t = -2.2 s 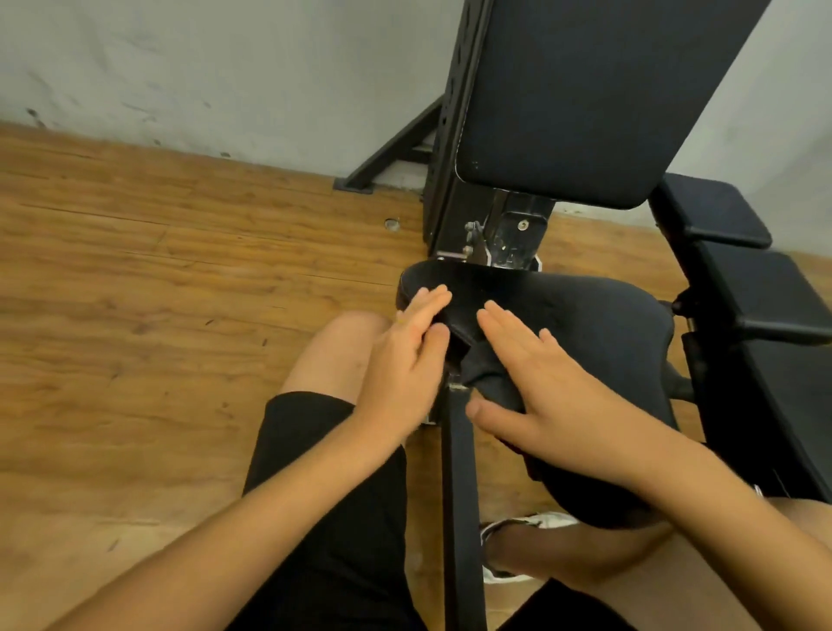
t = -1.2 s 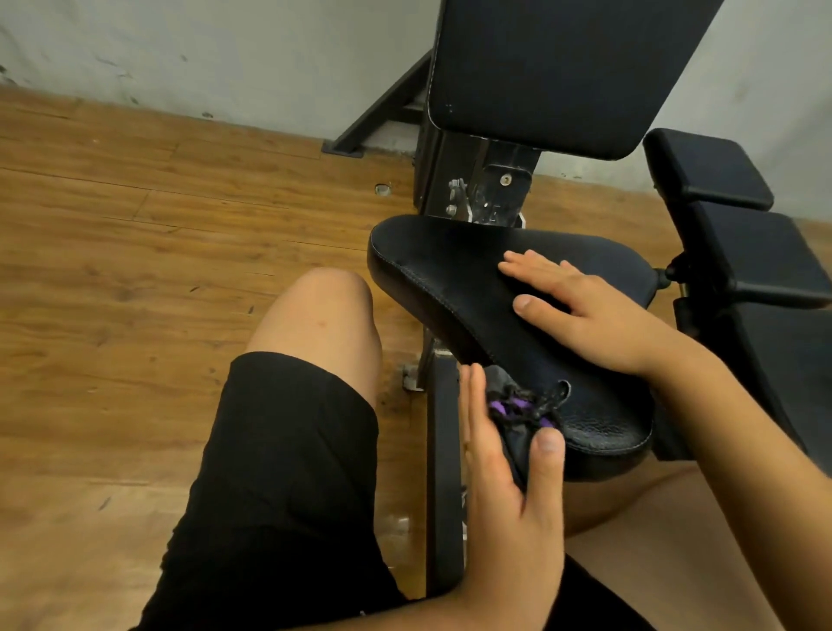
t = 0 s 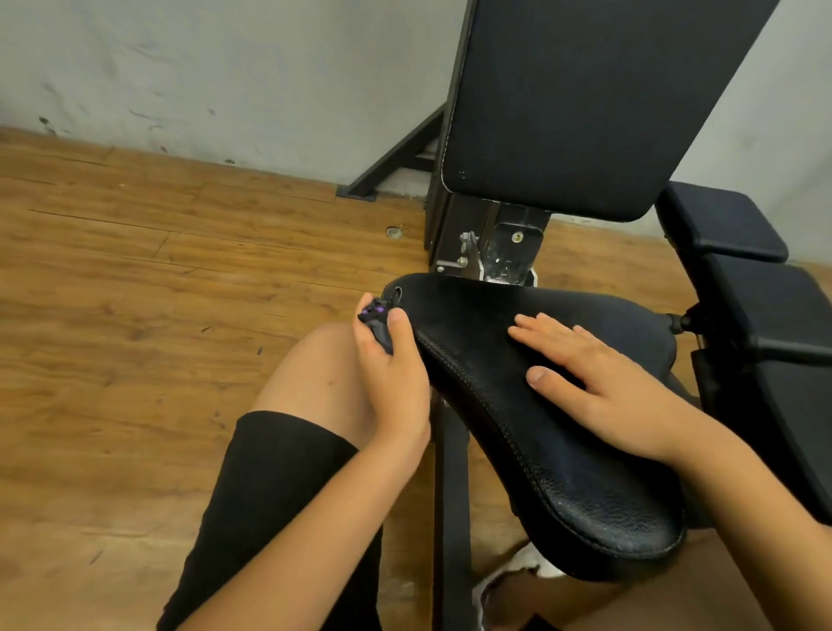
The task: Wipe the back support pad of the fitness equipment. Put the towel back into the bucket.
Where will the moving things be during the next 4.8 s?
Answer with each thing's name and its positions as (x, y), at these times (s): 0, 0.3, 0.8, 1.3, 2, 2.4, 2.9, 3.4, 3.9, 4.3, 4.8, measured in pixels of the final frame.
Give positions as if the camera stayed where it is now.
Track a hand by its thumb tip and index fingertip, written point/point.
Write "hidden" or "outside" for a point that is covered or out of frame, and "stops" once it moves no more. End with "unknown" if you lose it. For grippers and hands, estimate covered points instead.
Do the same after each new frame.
purple and dark gray towel: (378, 319) (373, 287) (389, 270) (395, 265) (389, 276) (321, 273) (318, 349) (510, 424) hidden hidden hidden
left hand: (397, 313)/(371, 292) (388, 281)/(389, 267) (401, 268)/(415, 262) (405, 262)/(418, 262) (392, 274)/(392, 261) (333, 277)/(345, 228) (234, 359)/(283, 341) (205, 504)/(270, 414) unknown
right hand: (533, 369)/(509, 323) (501, 344)/(477, 296) (476, 334)/(454, 284) (462, 332)/(450, 290) (471, 331)/(461, 291) (338, 260)/(335, 291) (411, 250)/(359, 285) (641, 204)/(629, 235) unknown

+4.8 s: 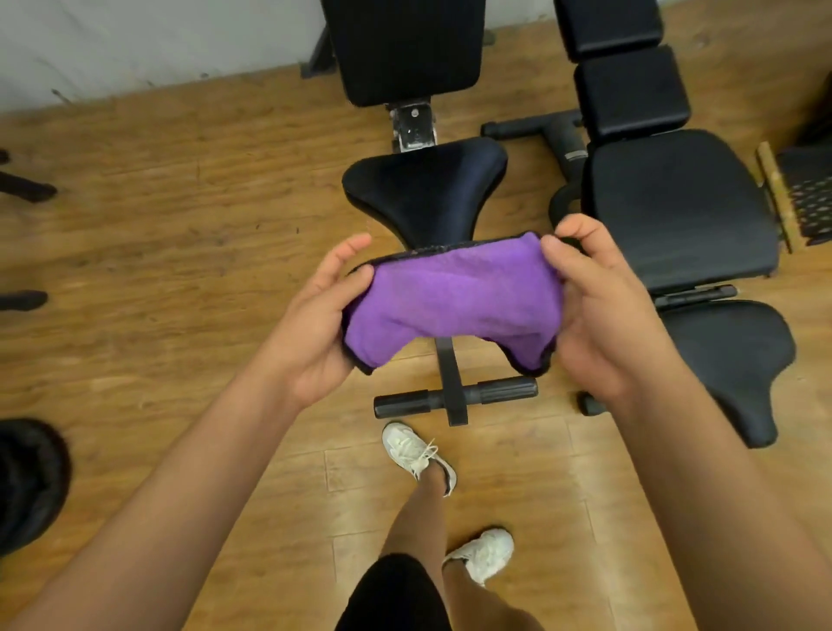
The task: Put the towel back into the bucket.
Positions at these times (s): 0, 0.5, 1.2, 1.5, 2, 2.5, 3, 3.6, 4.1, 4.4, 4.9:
purple and dark gray towel: (455, 299) (595, 449) outside outside outside hidden hidden hidden hidden outside outside
left hand: (376, 276)/(375, 243) (525, 509)/(542, 433) outside/(542, 560) outside outside unknown
right hand: (541, 247)/(546, 234) (664, 468)/(674, 396) outside/(816, 562) outside unknown

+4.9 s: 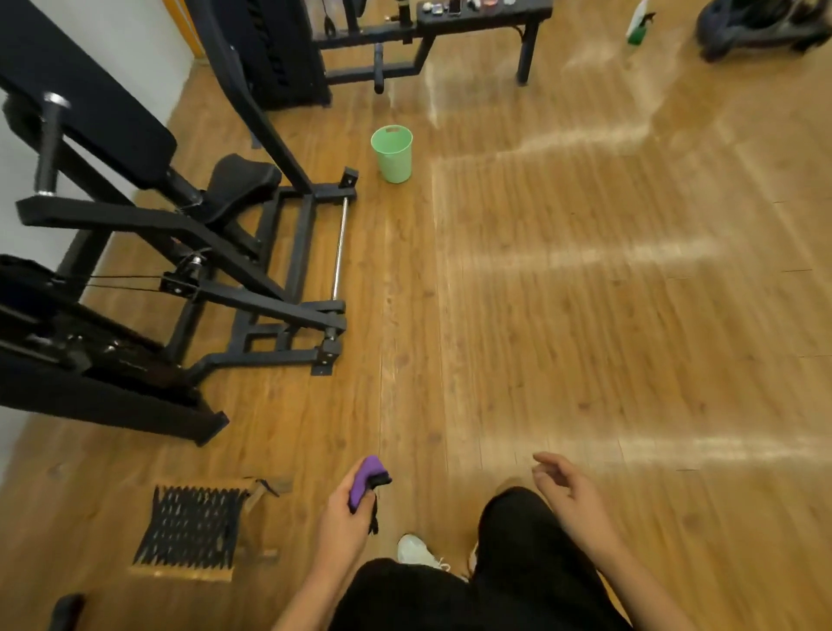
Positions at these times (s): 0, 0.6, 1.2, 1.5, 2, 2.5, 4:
purple and dark gray towel: (368, 483) (424, 225) (391, 110) (384, 92) (388, 27) (398, 57) (415, 145)
left hand: (372, 491)/(362, 454) (428, 230)/(417, 214) (394, 113)/(386, 100) (387, 93)/(379, 87) (392, 30)/(384, 21) (401, 58)/(399, 56) (411, 144)/(414, 149)
right hand: (533, 471)/(529, 456) (531, 209)/(528, 206) (472, 91)/(471, 92) (454, 59)/(452, 59) (440, 9)/(437, 9) (440, 44)/(437, 43) (419, 142)/(416, 144)

